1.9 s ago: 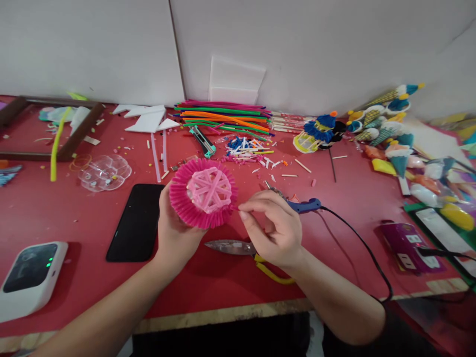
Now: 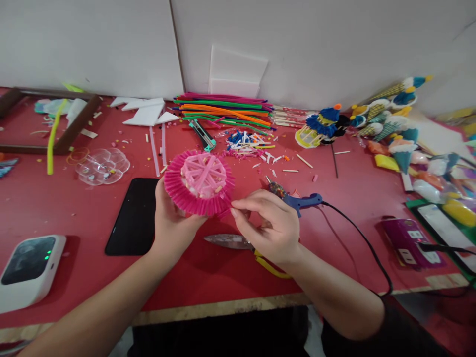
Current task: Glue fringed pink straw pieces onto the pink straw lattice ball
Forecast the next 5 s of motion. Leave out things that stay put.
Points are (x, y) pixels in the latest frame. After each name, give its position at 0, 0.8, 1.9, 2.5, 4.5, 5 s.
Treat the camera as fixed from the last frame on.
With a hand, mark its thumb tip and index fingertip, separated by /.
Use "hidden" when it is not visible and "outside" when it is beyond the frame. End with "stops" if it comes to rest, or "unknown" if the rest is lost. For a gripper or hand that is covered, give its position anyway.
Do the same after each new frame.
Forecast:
pink straw lattice ball with fringe: (200, 181) (202, 183) (204, 183) (207, 185) (207, 178) (213, 186)
blue hot glue gun: (295, 201) (295, 201) (295, 201) (295, 201) (285, 197) (324, 211)
left hand: (217, 212)/(180, 171) (219, 218)/(181, 177) (220, 214)/(189, 172) (222, 216)/(192, 175) (219, 216)/(212, 181) (231, 226)/(215, 175)
right hand: (237, 209)/(229, 209) (239, 209)/(233, 209) (233, 220)/(227, 202) (234, 218)/(227, 215) (300, 204)/(286, 189) (292, 219)/(286, 210)

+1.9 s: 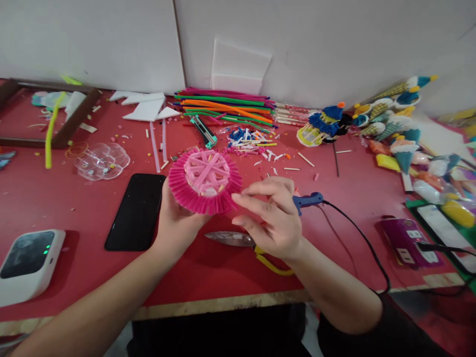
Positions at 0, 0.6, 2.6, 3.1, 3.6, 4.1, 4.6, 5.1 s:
pink straw lattice ball with fringe: (205, 179) (208, 181) (209, 174) (214, 182) (216, 187) (218, 189) stops
blue hot glue gun: (300, 202) (300, 202) (285, 195) (324, 208) (296, 219) (294, 221) stops
left hand: (221, 211)/(189, 168) (222, 213)/(192, 171) (220, 212)/(213, 177) (232, 222)/(216, 172) (238, 231)/(214, 169) (237, 230)/(217, 182) (235, 229)/(209, 173) (237, 228)/(208, 173)
right hand: (235, 216)/(229, 199) (235, 215)/(228, 212) (300, 202)/(286, 187) (293, 216)/(287, 207) (280, 226)/(272, 217) (281, 225)/(272, 218) (281, 228)/(276, 221) (283, 228)/(279, 222)

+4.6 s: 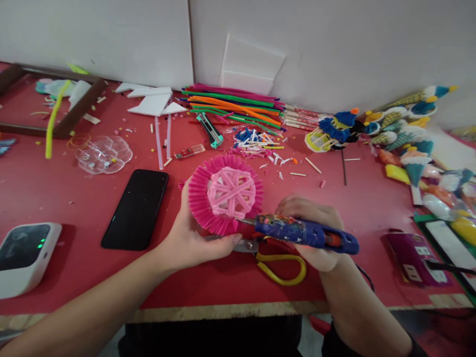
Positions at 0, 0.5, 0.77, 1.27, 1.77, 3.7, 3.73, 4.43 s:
pink straw lattice ball with fringe: (227, 194) (226, 193) (226, 192) (226, 191) (218, 182) hidden hidden (200, 176)
blue hot glue gun: (302, 232) (302, 233) (303, 234) (306, 234) (319, 216) (292, 228) (293, 230) (299, 207)
left hand: (239, 235)/(214, 174) (240, 234)/(213, 173) (240, 233)/(213, 174) (239, 233)/(214, 177) (213, 201)/(212, 172) unknown
right hand: (288, 237)/(282, 229) (289, 237)/(286, 231) (289, 237)/(286, 232) (290, 233)/(288, 230) (291, 221)/(291, 213) (279, 231)/(275, 219) (279, 232)/(275, 220) (323, 211)/(300, 201)

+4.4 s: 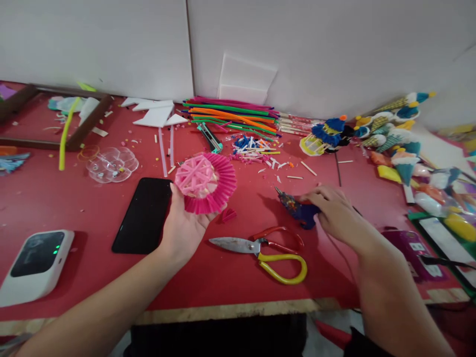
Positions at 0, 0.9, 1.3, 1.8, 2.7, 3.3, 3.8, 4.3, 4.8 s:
pink straw lattice ball with fringe: (204, 181) (215, 188) (222, 191) (224, 193) (223, 195) (228, 199) (229, 199) stops
blue hot glue gun: (297, 208) (320, 213) stops
left hand: (174, 175)/(198, 168) (210, 197)/(198, 181) (222, 202)/(204, 182) (225, 202)/(209, 181) (222, 208)/(205, 178) (228, 222)/(209, 188) (228, 222)/(210, 189) (229, 223)/(209, 189) (234, 226)/(212, 190)
right hand: (321, 211)/(298, 203) (243, 220)/(243, 218) (249, 225)/(245, 231) (251, 225)/(248, 235) (251, 218)/(248, 225) (244, 223)/(242, 221) (252, 225)/(241, 226) (246, 222)/(242, 218) (245, 224)/(243, 223)

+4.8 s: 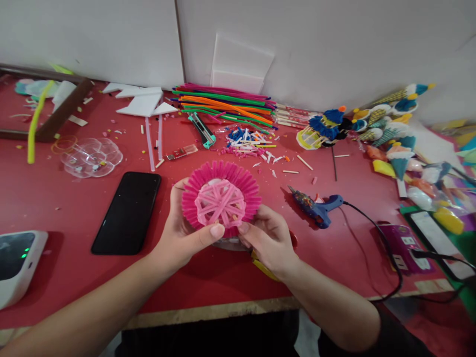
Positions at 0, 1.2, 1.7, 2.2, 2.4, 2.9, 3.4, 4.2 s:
pink straw lattice ball with fringe: (221, 199) (176, 167) (183, 170) (184, 175) (185, 171) (190, 172) (182, 169) (183, 170)
left hand: (223, 227)/(200, 186) (163, 169)/(168, 160) (166, 171)/(177, 162) (165, 172)/(177, 161) (164, 171)/(174, 159) (169, 173)/(178, 164) (160, 167)/(174, 159) (165, 169)/(175, 160)
right hand: (235, 223)/(234, 222) (258, 196)/(259, 201) (273, 185)/(271, 196) (265, 195)/(263, 203) (261, 198)/(266, 199) (255, 198)/(264, 199) (252, 206)/(261, 203) (250, 204)/(264, 205)

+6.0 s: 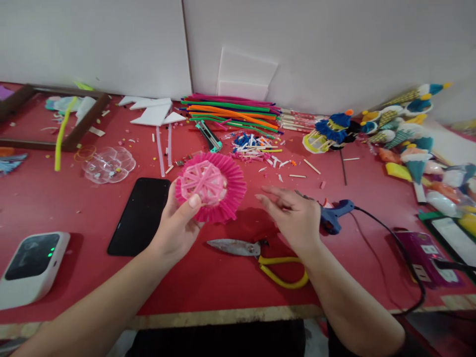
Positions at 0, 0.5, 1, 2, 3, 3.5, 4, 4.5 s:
pink straw lattice ball with fringe: (210, 186) (223, 200) (226, 199) (204, 182) (214, 187) (209, 186) (204, 184) (205, 184)
blue hot glue gun: (329, 215) (329, 215) (329, 215) (329, 215) (378, 168) (273, 227) stops
left hand: (201, 195)/(193, 179) (223, 218)/(203, 177) (224, 221)/(207, 186) (183, 186)/(193, 164) (197, 188)/(203, 183) unknown
right hand: (261, 196)/(258, 195) (249, 220)/(247, 231) (244, 222)/(246, 228) (254, 205)/(253, 203) (352, 188)/(354, 177) (262, 238)/(256, 224) (268, 236)/(265, 226) (268, 234)/(268, 228)

